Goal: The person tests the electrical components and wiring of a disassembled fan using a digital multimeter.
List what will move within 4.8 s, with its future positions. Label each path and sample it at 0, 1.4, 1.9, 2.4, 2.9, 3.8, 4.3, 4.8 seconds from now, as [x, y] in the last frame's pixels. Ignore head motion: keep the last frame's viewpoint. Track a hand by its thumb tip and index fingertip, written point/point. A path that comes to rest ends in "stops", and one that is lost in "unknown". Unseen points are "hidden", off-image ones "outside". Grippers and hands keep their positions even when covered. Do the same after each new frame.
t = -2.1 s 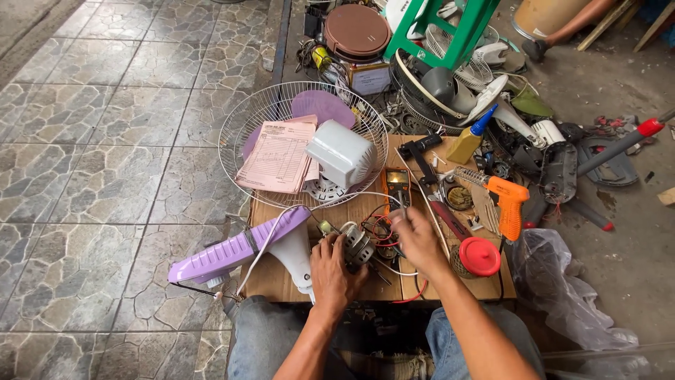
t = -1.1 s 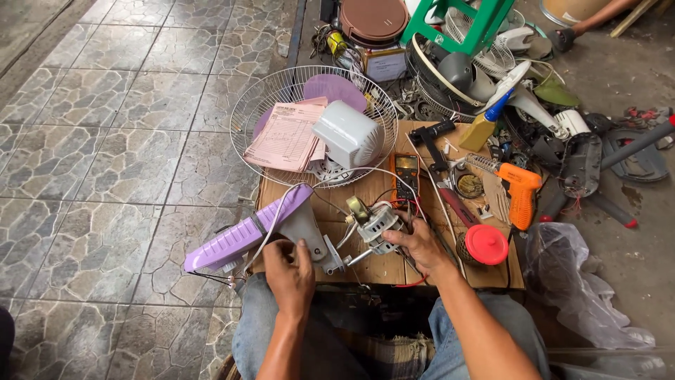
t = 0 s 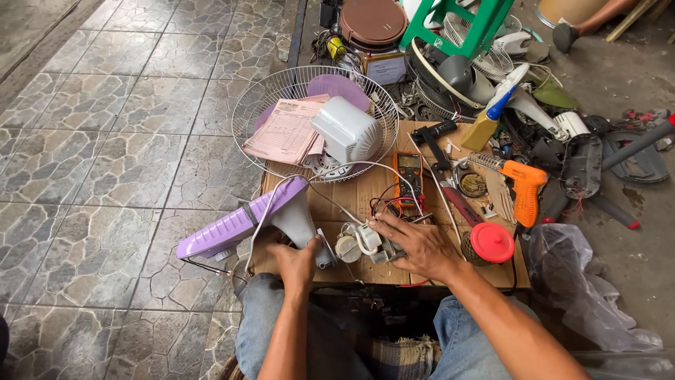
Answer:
silver fan motor: [371, 241] [381, 239] [381, 234] [387, 228] [373, 228] [369, 234] stops
purple and white fan base: [262, 221] [273, 213] stops
thin metal screwdriver: [420, 218] hidden [419, 248] [418, 246] [392, 236] [384, 248] stops
left hand: [316, 235]/[277, 236] [318, 218]/[282, 220] [391, 245]/[368, 215] [400, 240]/[379, 212] [369, 205]/[368, 209] [364, 207]/[360, 209] stops
right hand: [394, 256]/[371, 221] [411, 250]/[403, 224] [406, 257]/[407, 248] [405, 261]/[405, 241] [385, 238]/[385, 219] [388, 261]/[385, 240] [392, 264]/[388, 246] [388, 260]/[381, 245]

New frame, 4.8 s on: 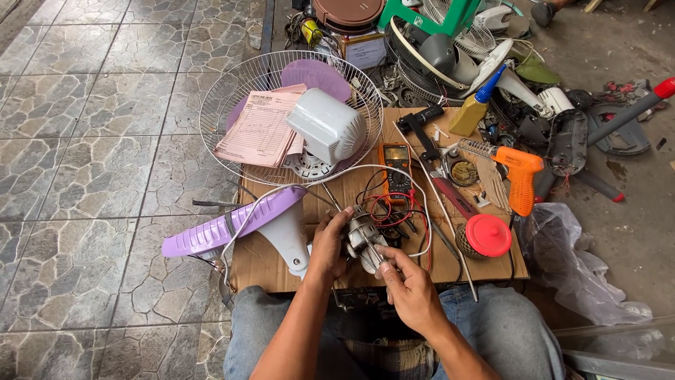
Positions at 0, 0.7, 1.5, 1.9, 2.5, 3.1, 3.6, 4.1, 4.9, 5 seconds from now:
thin metal screwdriver: [380, 256] [373, 256] [373, 261] [382, 263] [413, 239] [405, 227] [397, 215] [366, 217] stops
left hand: [351, 208]/[350, 211] [352, 211]/[351, 212] [353, 210]/[350, 214] [355, 213]/[352, 214] [366, 209]/[356, 212] [351, 204]/[347, 212] [350, 204]/[345, 213] [373, 215]/[354, 217] [384, 246]/[359, 228] [383, 245]/[358, 227]
right hand: [385, 266]/[376, 249] [378, 257]/[364, 264] [378, 257]/[368, 267] [376, 253]/[373, 269] [408, 247]/[401, 239] [398, 262]/[395, 259] [395, 228]/[390, 220] [400, 236]/[402, 229] [409, 230]/[409, 237] [410, 232]/[408, 241]

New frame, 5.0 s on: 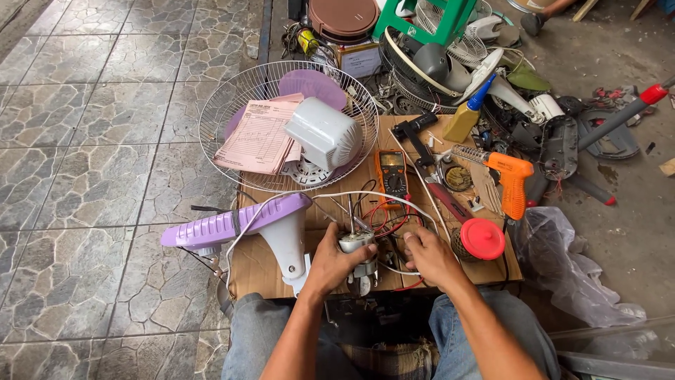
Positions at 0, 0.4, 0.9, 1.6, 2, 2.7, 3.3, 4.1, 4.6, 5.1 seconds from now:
silver fan motor: [359, 254] [358, 255] [358, 252] [361, 243] [357, 240] [363, 242] [368, 242] stops
dark-handled pliers: hidden [410, 247] [413, 245] [418, 259] [405, 260] [396, 258] stops
left hand: [379, 249]/[355, 232] [378, 250]/[354, 234] [388, 269]/[351, 221] [381, 262]/[353, 223] [379, 256]/[347, 222] [384, 258]/[352, 223] [383, 260]/[355, 221] [387, 262]/[356, 224] stops
right hand: [405, 236]/[404, 245] [407, 244]/[418, 250] [416, 242]/[411, 247] [441, 272]/[423, 250] [406, 268]/[410, 273] [408, 272]/[410, 271] [399, 266]/[409, 265] [403, 264]/[410, 258] [404, 263]/[408, 256] [408, 269]/[409, 260]

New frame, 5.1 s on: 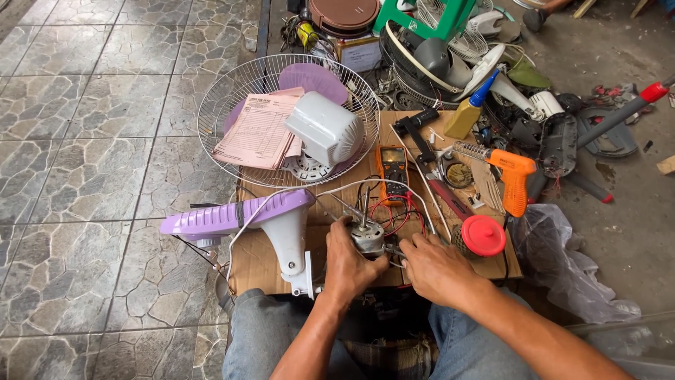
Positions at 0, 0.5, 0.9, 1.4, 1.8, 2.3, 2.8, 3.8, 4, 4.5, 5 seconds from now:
silver fan motor: [368, 237] [368, 237] [367, 237] [365, 237] [365, 235] [365, 237] [357, 234] [353, 237] stops
dark-handled pliers: [395, 251] [394, 250] [393, 249] [391, 249] [392, 246] [391, 246] [407, 239] [429, 226] [424, 228] [416, 240] [407, 227]
left hand: [385, 261]/[352, 219] [384, 260]/[352, 218] [384, 259]/[350, 216] [385, 258]/[348, 217] [383, 257]/[350, 217] [383, 258]/[349, 218] [383, 253]/[343, 213] [372, 233]/[339, 218] [365, 227]/[339, 217] stops
right hand: [406, 265]/[407, 257] [404, 261]/[404, 253] [410, 259]/[401, 249] [401, 259]/[396, 242] [410, 256]/[401, 243] [411, 254]/[398, 244] [414, 255]/[405, 245] [436, 234]/[431, 217] [435, 238]/[423, 225] [426, 243]/[409, 238] [415, 235]/[405, 219]

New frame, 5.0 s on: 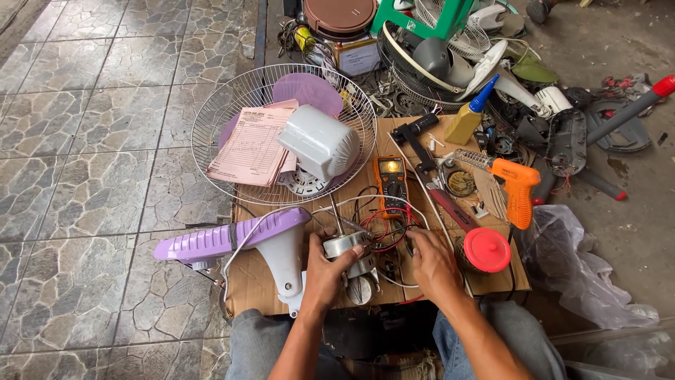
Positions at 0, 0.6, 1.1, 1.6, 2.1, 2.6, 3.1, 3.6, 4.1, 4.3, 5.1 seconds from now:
silver fan motor: [349, 254] [352, 256] [352, 256] [353, 254] [353, 254] [353, 252] [353, 252] [352, 252] [357, 253] [362, 257] [364, 262]
black caliper: [417, 146] [417, 146] [417, 146] [417, 146] [412, 158] [408, 150] [405, 151] [411, 162] stops
left hand: [366, 250]/[338, 234] [369, 252]/[338, 234] [372, 255]/[340, 235] [367, 252]/[340, 232] [368, 252]/[340, 232] [369, 251]/[341, 233] [370, 251]/[342, 232] [370, 251]/[342, 233] [380, 268]/[343, 235] [387, 275]/[343, 240] [355, 253]/[347, 217]
right hand: [419, 250]/[408, 234] [405, 261]/[406, 242] [423, 215]/[423, 208] [438, 206]/[439, 186] [434, 201]/[438, 191] [417, 183]/[410, 165] [413, 176]/[409, 171] [422, 175]/[419, 170] [380, 263]/[377, 234] [372, 283]/[372, 234] [349, 288]/[365, 240]

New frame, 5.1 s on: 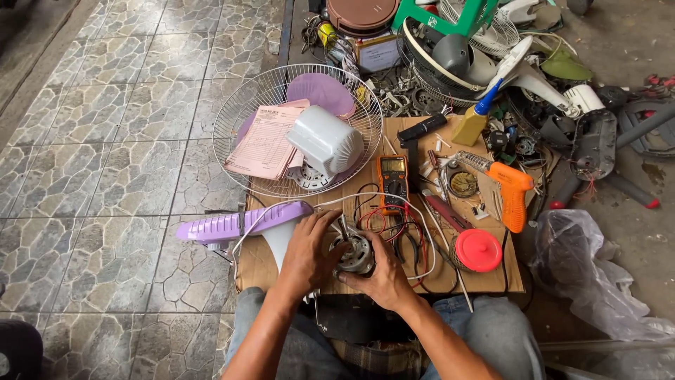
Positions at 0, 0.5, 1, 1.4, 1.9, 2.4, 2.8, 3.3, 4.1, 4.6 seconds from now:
left hand: [347, 245]/[340, 212] [342, 235]/[342, 212] [348, 243]/[337, 207] [347, 247]/[347, 238] [335, 249]/[338, 235] [356, 268]/[345, 230] [367, 273]/[344, 229] [374, 280]/[349, 231] stops
right hand: [340, 276]/[359, 234] [335, 277]/[358, 232] [337, 279]/[356, 234] [342, 284]/[359, 236] [346, 285]/[360, 238] [349, 277]/[362, 232] [371, 278]/[373, 249] [354, 242]/[361, 229] [348, 226]/[355, 231] [358, 233]/[357, 228]

